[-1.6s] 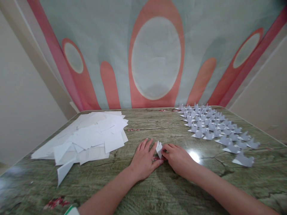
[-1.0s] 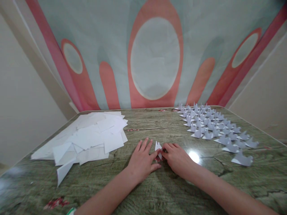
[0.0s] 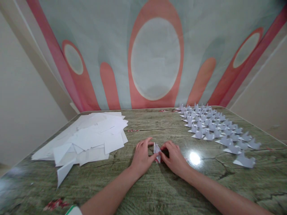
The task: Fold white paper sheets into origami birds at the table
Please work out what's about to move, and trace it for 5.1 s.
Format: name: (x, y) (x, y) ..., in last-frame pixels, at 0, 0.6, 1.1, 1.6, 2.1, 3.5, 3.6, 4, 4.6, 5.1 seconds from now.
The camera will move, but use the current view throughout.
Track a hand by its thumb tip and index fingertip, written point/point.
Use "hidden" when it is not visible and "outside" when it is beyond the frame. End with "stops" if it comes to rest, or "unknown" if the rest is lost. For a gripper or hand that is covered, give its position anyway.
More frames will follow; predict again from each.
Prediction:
white origami bird: (157, 152) (154, 146) (158, 148) (159, 151) (159, 150) (159, 148) stops
left hand: (156, 154)/(153, 139) (158, 149)/(154, 141) (157, 150)/(156, 145) (158, 152)/(159, 153) (158, 155)/(159, 156) (157, 150)/(156, 153) (157, 150)/(156, 152) (157, 150)/(155, 152) stops

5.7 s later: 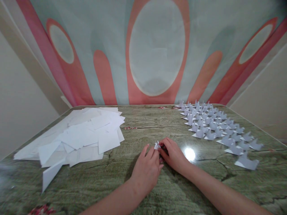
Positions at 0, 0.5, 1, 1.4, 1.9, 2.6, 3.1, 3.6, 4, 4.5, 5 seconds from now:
left hand: (163, 164)/(160, 156) (163, 165)/(159, 153) (162, 165)/(160, 154) (159, 164)/(158, 154) (159, 163)/(159, 156) (150, 149)/(152, 146) (154, 148)/(154, 146) (157, 153)/(157, 148) (157, 151)/(156, 149) stops
right hand: (161, 148)/(158, 146) (162, 156)/(157, 150) (163, 156)/(158, 149) (163, 156)/(158, 148) (165, 160)/(157, 154) (172, 149)/(160, 148) (161, 147)/(160, 147) (161, 148)/(161, 149) (160, 148)/(160, 150) (161, 147)/(159, 149) (160, 148)/(158, 148)

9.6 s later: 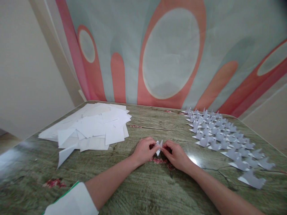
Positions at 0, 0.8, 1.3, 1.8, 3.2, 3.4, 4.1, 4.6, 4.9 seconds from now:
white origami bird: (159, 147) (159, 146) (160, 146) (160, 143) (160, 145) (159, 145) (172, 109) (175, 108) (176, 107)
left hand: (159, 146)/(155, 151) (158, 146)/(156, 149) (159, 145)/(158, 148) (158, 143)/(158, 146) (148, 144)/(157, 142) (145, 141)/(154, 138) (147, 142)/(154, 141) (149, 143)/(154, 145) (149, 144)/(154, 146)
right hand: (162, 149)/(164, 152) (163, 147)/(163, 150) (163, 146)/(164, 150) (165, 143)/(163, 146) (161, 151)/(167, 150) (157, 147)/(164, 149) (172, 114)/(174, 112) unknown

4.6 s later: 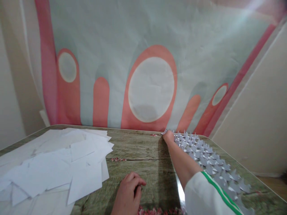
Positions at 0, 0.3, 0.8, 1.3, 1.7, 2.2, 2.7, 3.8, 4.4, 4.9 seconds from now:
white paper sheet: (86, 178) (86, 178) (86, 178) (86, 178) (89, 182) (89, 182) (150, 213) (149, 193) stops
left hand: (139, 187)/(146, 188) (140, 188)/(146, 190) (141, 198)/(147, 193) (92, 208)/(96, 179) (87, 202)/(92, 187) (77, 206)/(90, 187) outside/(145, 212) (139, 202)/(145, 196) (139, 200)/(143, 190) (140, 200)/(145, 190)

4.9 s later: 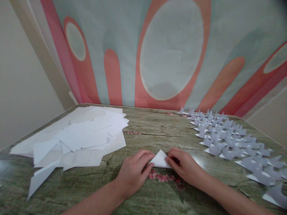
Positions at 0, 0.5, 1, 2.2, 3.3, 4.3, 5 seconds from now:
left hand: (152, 165)/(157, 158) (170, 203)/(168, 167) (161, 187)/(166, 167) (153, 171)/(159, 163) (151, 168)/(155, 162) stops
right hand: (168, 158)/(171, 165) (167, 158)/(170, 163) (168, 156)/(170, 161) (169, 160)/(165, 159) (170, 159)/(165, 158) (168, 160)/(162, 156) (167, 159)/(162, 158)

